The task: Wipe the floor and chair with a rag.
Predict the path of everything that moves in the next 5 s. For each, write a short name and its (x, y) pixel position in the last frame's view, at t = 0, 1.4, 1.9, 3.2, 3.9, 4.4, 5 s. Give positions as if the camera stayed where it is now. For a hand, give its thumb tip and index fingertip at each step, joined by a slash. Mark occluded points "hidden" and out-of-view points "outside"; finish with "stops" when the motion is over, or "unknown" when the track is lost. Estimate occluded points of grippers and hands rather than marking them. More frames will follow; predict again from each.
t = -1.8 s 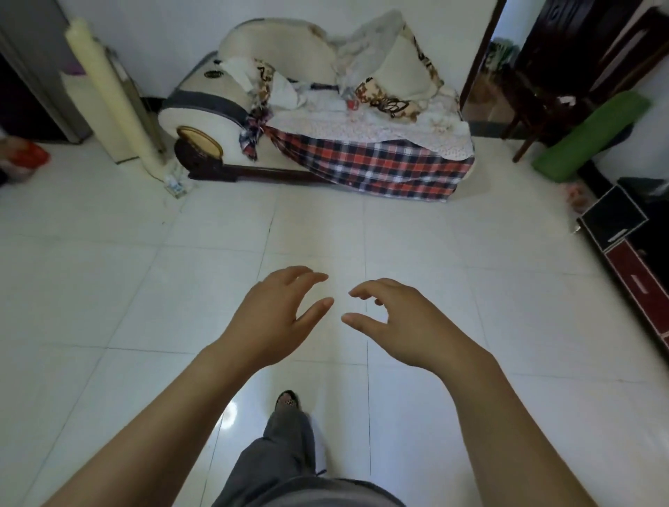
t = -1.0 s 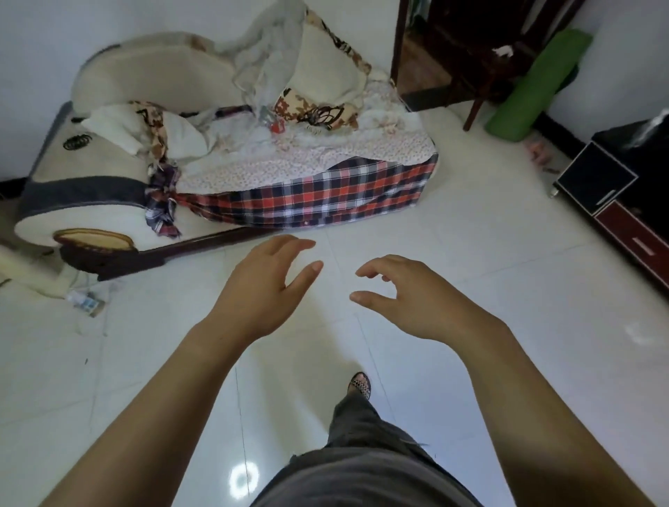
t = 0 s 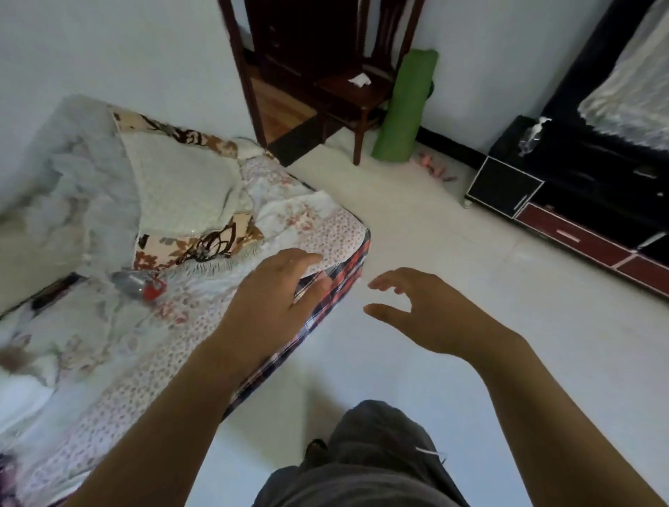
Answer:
small white checked rag: (360, 79) (360, 79) (360, 79) (360, 79) (361, 79) (402, 27) (473, 16)
left hand: (328, 278)/(324, 255) outside/(420, 9) outside (361, 13)/(361, 18) (357, 32)/(356, 38) outside outside/(493, 1)
right hand: (364, 302)/(363, 281) (448, 2)/(449, 8) outside (362, 48)/(367, 50) (357, 80)/(360, 79) (398, 24)/(405, 27) (473, 10)/(483, 13)

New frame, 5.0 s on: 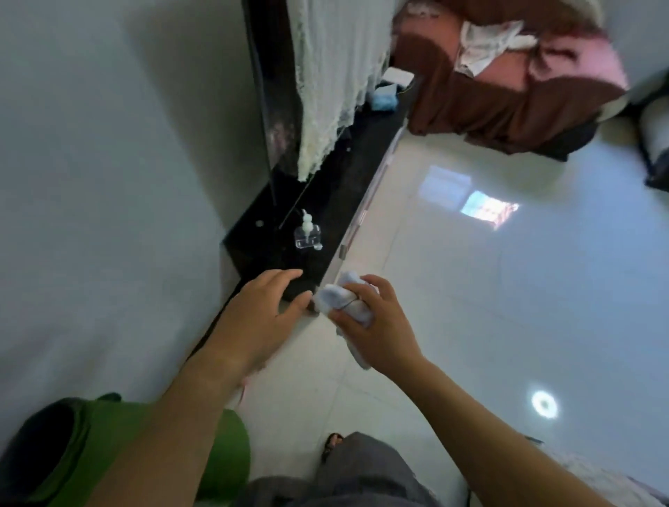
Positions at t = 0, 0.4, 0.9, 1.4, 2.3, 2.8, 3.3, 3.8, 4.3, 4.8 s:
small white checked rag: (348, 310) (401, 265) (420, 222) (526, 211) (594, 187) (528, 255) (509, 282) (513, 269) (508, 271) (504, 273)
left hand: (310, 290)/(303, 265) (374, 238)/(371, 221) (407, 183)/(411, 173) (523, 176)/(521, 171) (598, 160)/(593, 162) (533, 236)/(534, 235) (493, 275)/(502, 264) (493, 276)/(502, 261) (491, 273)/(500, 258) (489, 271)/(498, 257)
right hand: (332, 312)/(339, 287) (382, 258)/(394, 242) (410, 211)/(427, 203) (522, 202)/(534, 199) (592, 179)/(603, 183) (528, 250)/(535, 252) (500, 280)/(509, 281) (507, 268)/(513, 266) (500, 269)/(506, 269) (497, 270)/(502, 268)

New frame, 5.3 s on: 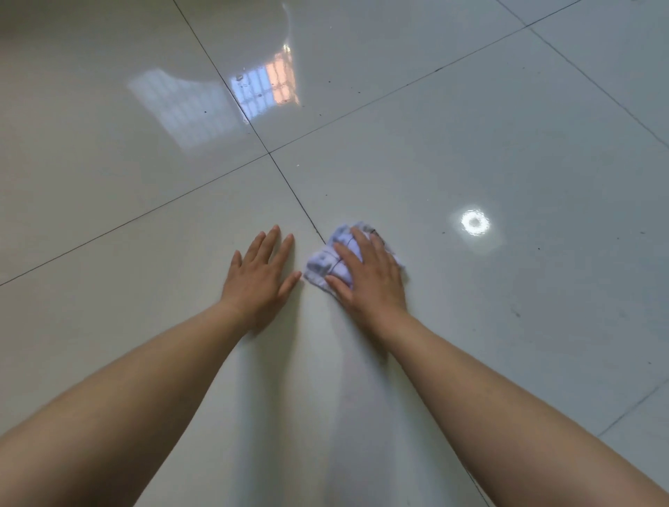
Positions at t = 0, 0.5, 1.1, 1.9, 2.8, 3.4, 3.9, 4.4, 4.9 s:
small white checked rag: (350, 259) (315, 186) (298, 151) (298, 153) (249, 82) (273, 76) (340, 65) (348, 35) (351, 58)
left hand: (297, 267)/(287, 229) (259, 183)/(246, 151) (254, 180)/(247, 156) (215, 141)/(200, 115) (185, 134)/(161, 122) (183, 135)/(163, 128) (278, 69)/(267, 49) stops
right hand: (326, 272)/(335, 243) (296, 195)/(306, 168) (278, 161)/(287, 145) (281, 166)/(289, 149) (230, 89)/(243, 72) (258, 86)/(267, 70) (323, 71)/(335, 53) (333, 39)/(345, 30) (338, 68)/(342, 55)

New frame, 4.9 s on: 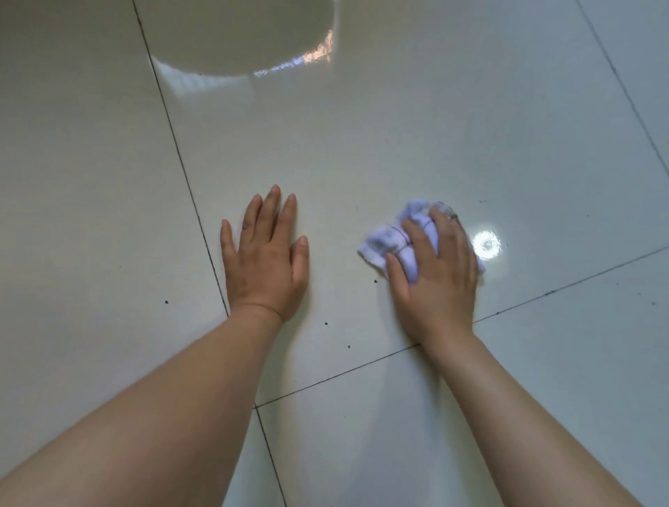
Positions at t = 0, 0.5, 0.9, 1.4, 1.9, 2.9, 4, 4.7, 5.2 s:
small white checked rag: (418, 241) (423, 207) (363, 183) (459, 372) (542, 353) (528, 470) (516, 496) outside outside
left hand: (299, 238)/(287, 195) (299, 237)/(286, 196) (300, 238)/(288, 196) (342, 276)/(342, 232) (443, 363)/(442, 316) (445, 424)/(438, 368) (453, 428)/(452, 376) outside outside
right hand: (394, 256)/(404, 224) (405, 217)/(407, 195) (347, 196)/(348, 174) (437, 391)/(441, 352) (519, 356)/(529, 332) (500, 480)/(509, 443) outside/(495, 470) outside outside

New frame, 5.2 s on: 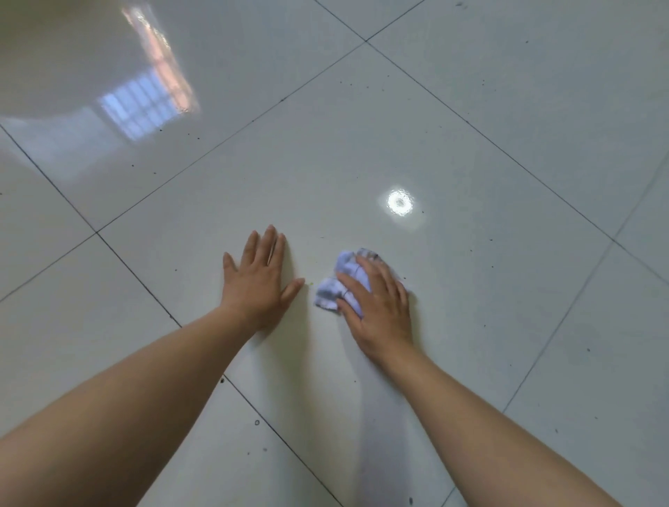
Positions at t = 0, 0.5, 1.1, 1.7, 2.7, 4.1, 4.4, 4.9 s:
small white checked rag: (356, 282) (365, 185) (375, 225) (377, 306) (231, 317) (270, 347) (270, 347) (272, 273)
left hand: (300, 273)/(278, 230) (283, 253)/(246, 214) (279, 255)/(245, 217) (255, 293)/(242, 242) (139, 363)/(105, 316) (191, 356)/(179, 307) (199, 354)/(187, 308) (204, 241)/(191, 193)
right hand: (343, 297)/(340, 271) (351, 190)/(356, 174) (359, 237)/(361, 221) (360, 321)/(355, 299) (222, 338)/(213, 319) (269, 375)/(259, 337) (265, 374)/(258, 346) (265, 277)/(263, 254)

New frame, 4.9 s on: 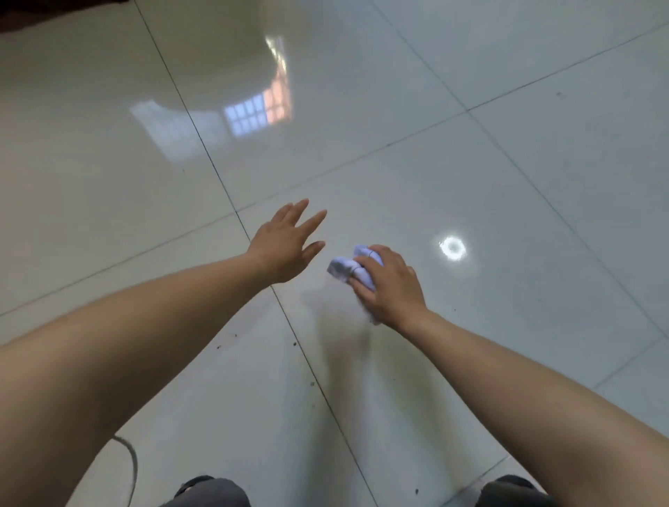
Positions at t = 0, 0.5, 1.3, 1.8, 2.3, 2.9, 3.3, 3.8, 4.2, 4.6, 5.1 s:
small white checked rag: (358, 274) (419, 159) hidden hidden hidden hidden hidden hidden hidden hidden hidden
left hand: (322, 239)/(321, 204) (366, 138)/(360, 97) unknown
right hand: (353, 275)/(354, 258) (406, 152)/(416, 136) unknown

